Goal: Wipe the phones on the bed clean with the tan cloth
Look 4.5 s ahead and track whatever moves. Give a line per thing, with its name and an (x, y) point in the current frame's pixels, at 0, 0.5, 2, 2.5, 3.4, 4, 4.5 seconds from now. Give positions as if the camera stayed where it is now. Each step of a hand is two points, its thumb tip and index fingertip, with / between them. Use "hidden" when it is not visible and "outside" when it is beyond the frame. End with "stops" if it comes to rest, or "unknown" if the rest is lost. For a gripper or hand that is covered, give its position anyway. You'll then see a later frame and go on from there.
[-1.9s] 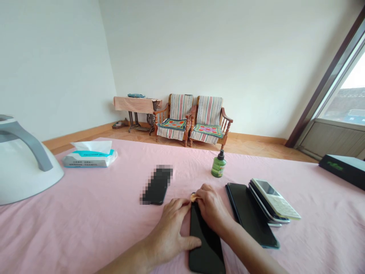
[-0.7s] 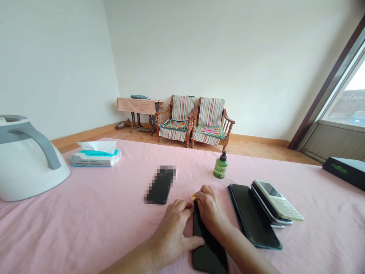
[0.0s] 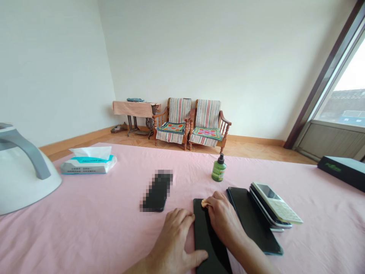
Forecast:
small tan cloth: (204, 203) (205, 203) (194, 203) (202, 202) (214, 217) (214, 218) (209, 210)
left hand: (204, 261)/(200, 222) (200, 262)/(201, 222) (206, 249)/(202, 221) (204, 259)/(202, 223) (200, 257)/(202, 225) (203, 262)/(203, 231) (210, 264)/(202, 242)
right hand: (212, 204)/(205, 210) (210, 203)/(203, 207) (204, 205)/(196, 211) (209, 204)/(201, 208) (223, 219)/(213, 224) (224, 222)/(214, 228) (215, 212)/(207, 219)

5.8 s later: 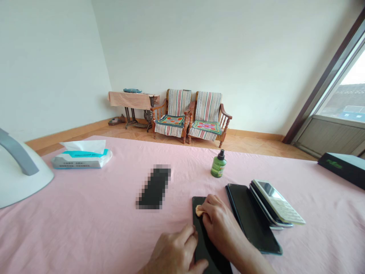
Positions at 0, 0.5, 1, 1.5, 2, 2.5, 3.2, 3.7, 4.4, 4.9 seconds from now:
small tan cloth: (199, 211) (200, 209) (197, 205) (195, 210) (196, 219) (201, 243) (196, 227) (202, 223) (209, 218) (207, 215)
left hand: (200, 266)/(200, 243) (200, 268)/(201, 244) (200, 265)/(201, 242) (200, 265)/(202, 242) (200, 265)/(204, 241) outside/(197, 208) outside/(199, 209) outside/(199, 210) outside/(200, 210) outside/(199, 210)
right hand: (209, 213)/(200, 219) (208, 213)/(200, 219) (207, 209)/(195, 213) (205, 211)/(193, 216) (204, 223)/(195, 232) (214, 248)/(198, 253) (206, 233)/(196, 244) unknown

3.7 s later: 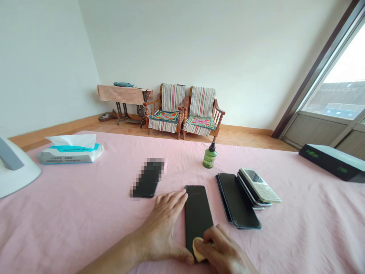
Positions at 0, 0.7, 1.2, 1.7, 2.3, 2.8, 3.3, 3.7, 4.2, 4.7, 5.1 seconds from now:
small tan cloth: (193, 208) (200, 203) (197, 201) (197, 193) (190, 188) (195, 188) (186, 189) (199, 187) (201, 188) (211, 231) (213, 243)
left hand: (191, 261)/(190, 196) (191, 264)/(191, 197) (191, 267)/(190, 197) (191, 264)/(190, 196) (194, 268)/(190, 198) (191, 270)/(190, 198) (193, 269)/(190, 197) (193, 269)/(190, 198) (193, 268)/(190, 198) (193, 260)/(190, 198) (193, 260)/(191, 198)

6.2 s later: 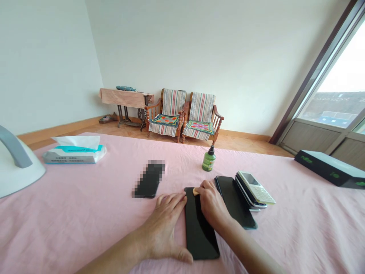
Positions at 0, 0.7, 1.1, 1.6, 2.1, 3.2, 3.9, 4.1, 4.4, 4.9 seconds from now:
small tan cloth: (196, 191) (191, 207) (193, 203) (192, 205) (192, 206) (192, 205) (192, 204) (192, 206) (192, 212) (193, 196)
right hand: (201, 194)/(194, 199) (200, 209)/(191, 216) (199, 205)/(192, 212) (197, 208)/(191, 214) (198, 212)/(191, 216) (198, 212)/(190, 215) (198, 211)/(190, 214) (199, 212)/(190, 215) (198, 210)/(192, 219) (199, 197)/(192, 204)

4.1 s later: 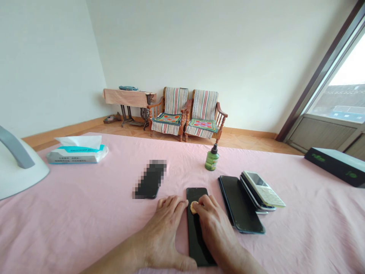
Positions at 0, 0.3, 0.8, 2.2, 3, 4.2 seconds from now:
small tan cloth: (194, 207) (194, 214) (195, 197) (192, 202) (194, 196) (198, 205)
right hand: (201, 213)/(192, 217) (201, 212)/(194, 221) (201, 198)/(194, 205) (199, 202)/(192, 209) (199, 197)/(193, 203) (205, 205)/(197, 210)

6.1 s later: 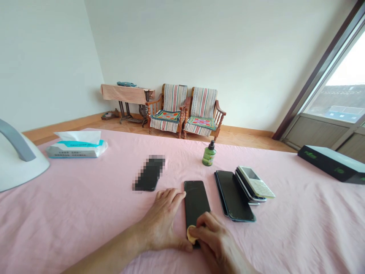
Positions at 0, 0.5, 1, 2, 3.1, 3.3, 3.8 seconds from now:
small tan cloth: (192, 234) (203, 247) (211, 231) (185, 212) (199, 180) (209, 180) (209, 181)
black smartphone with silver edge: (197, 209) (197, 209) (197, 209) (184, 195) (185, 202) (188, 197) (188, 196)
left hand: (190, 249)/(189, 197) (191, 250)/(189, 197) (193, 256)/(193, 202) (182, 218)/(188, 214) (175, 206)/(183, 203) (173, 198)/(174, 205) (174, 202)/(174, 210)
right hand: (201, 232)/(189, 239) (209, 247)/(204, 258) (213, 232)/(204, 234) (194, 211)/(182, 208) (203, 187)/(195, 183) (213, 182)/(207, 178) (213, 186)/(206, 181)

